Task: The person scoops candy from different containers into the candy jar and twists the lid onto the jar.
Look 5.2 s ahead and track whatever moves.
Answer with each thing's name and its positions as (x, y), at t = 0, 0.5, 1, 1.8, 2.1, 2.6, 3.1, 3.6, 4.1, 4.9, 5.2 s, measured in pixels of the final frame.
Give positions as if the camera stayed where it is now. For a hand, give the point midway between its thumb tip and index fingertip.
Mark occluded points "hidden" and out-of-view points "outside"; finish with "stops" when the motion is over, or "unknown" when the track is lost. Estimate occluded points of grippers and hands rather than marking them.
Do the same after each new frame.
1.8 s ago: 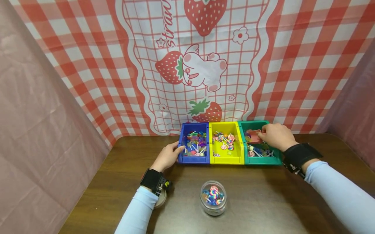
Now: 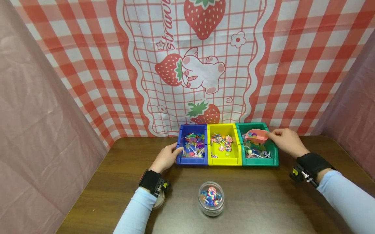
pink plastic scoop: (257, 136) (256, 137) (242, 151) (226, 185) (225, 186) (224, 186) (245, 149) (264, 138) (258, 137) (255, 138) (253, 139)
right hand: (270, 137) (271, 139) (257, 150) (239, 180) (238, 183) (237, 183) (259, 150) (271, 138) (263, 140) stops

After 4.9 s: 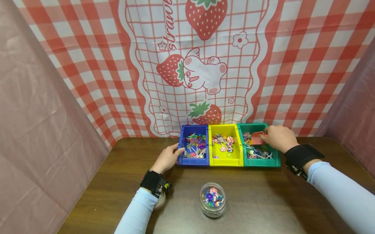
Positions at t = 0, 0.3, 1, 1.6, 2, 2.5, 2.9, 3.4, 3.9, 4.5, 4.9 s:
right hand: (266, 139) (263, 139) (257, 136) (264, 140) (268, 140) (266, 142) (269, 141) (273, 141) (274, 139) (270, 138) (273, 144)

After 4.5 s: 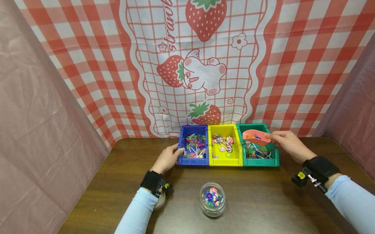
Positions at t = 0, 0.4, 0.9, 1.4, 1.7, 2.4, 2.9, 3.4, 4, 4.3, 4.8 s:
pink plastic scoop: (257, 137) (257, 142) (241, 162) (228, 183) (225, 185) (225, 186) (229, 180) (253, 143) (262, 141) (260, 143) (253, 142)
right hand: (269, 138) (272, 144) (256, 160) (241, 178) (237, 181) (235, 183) (240, 177) (264, 145) (269, 141) (265, 144) (264, 143)

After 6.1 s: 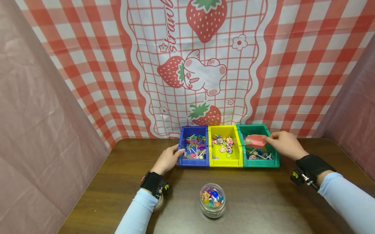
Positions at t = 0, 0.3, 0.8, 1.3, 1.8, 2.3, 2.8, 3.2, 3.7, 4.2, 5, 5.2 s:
pink plastic scoop: (256, 141) (258, 141) (256, 142) (241, 162) (229, 183) (229, 185) (228, 186) (232, 175) (251, 153) (261, 151) (256, 153) (255, 153)
right hand: (269, 142) (272, 142) (272, 144) (257, 160) (242, 179) (240, 182) (240, 185) (247, 175) (264, 158) (274, 155) (267, 162) (265, 164)

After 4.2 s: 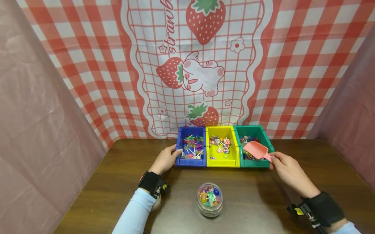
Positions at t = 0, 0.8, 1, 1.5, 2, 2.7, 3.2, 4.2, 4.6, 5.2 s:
cream round jar lid: (156, 201) (156, 201) (156, 201) (156, 201) (156, 201) (156, 201) (156, 201) (160, 197) (173, 187) (197, 173)
left hand: (185, 145) (185, 146) (185, 146) (185, 147) (184, 149) (181, 158) (170, 185) (169, 197) (182, 187) (203, 171)
right hand: (270, 155) (263, 162) (262, 164) (261, 166) (259, 163) (224, 194) (217, 195) (212, 196) stops

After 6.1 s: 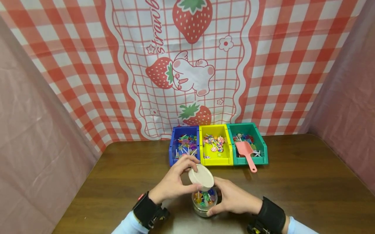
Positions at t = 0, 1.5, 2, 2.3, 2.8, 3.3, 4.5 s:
cream round jar lid: (201, 177) (206, 194) stops
left hand: (203, 178) (211, 199) (208, 193) (210, 198) stops
right hand: (207, 192) (211, 197) (215, 189) (212, 198) (212, 201) stops

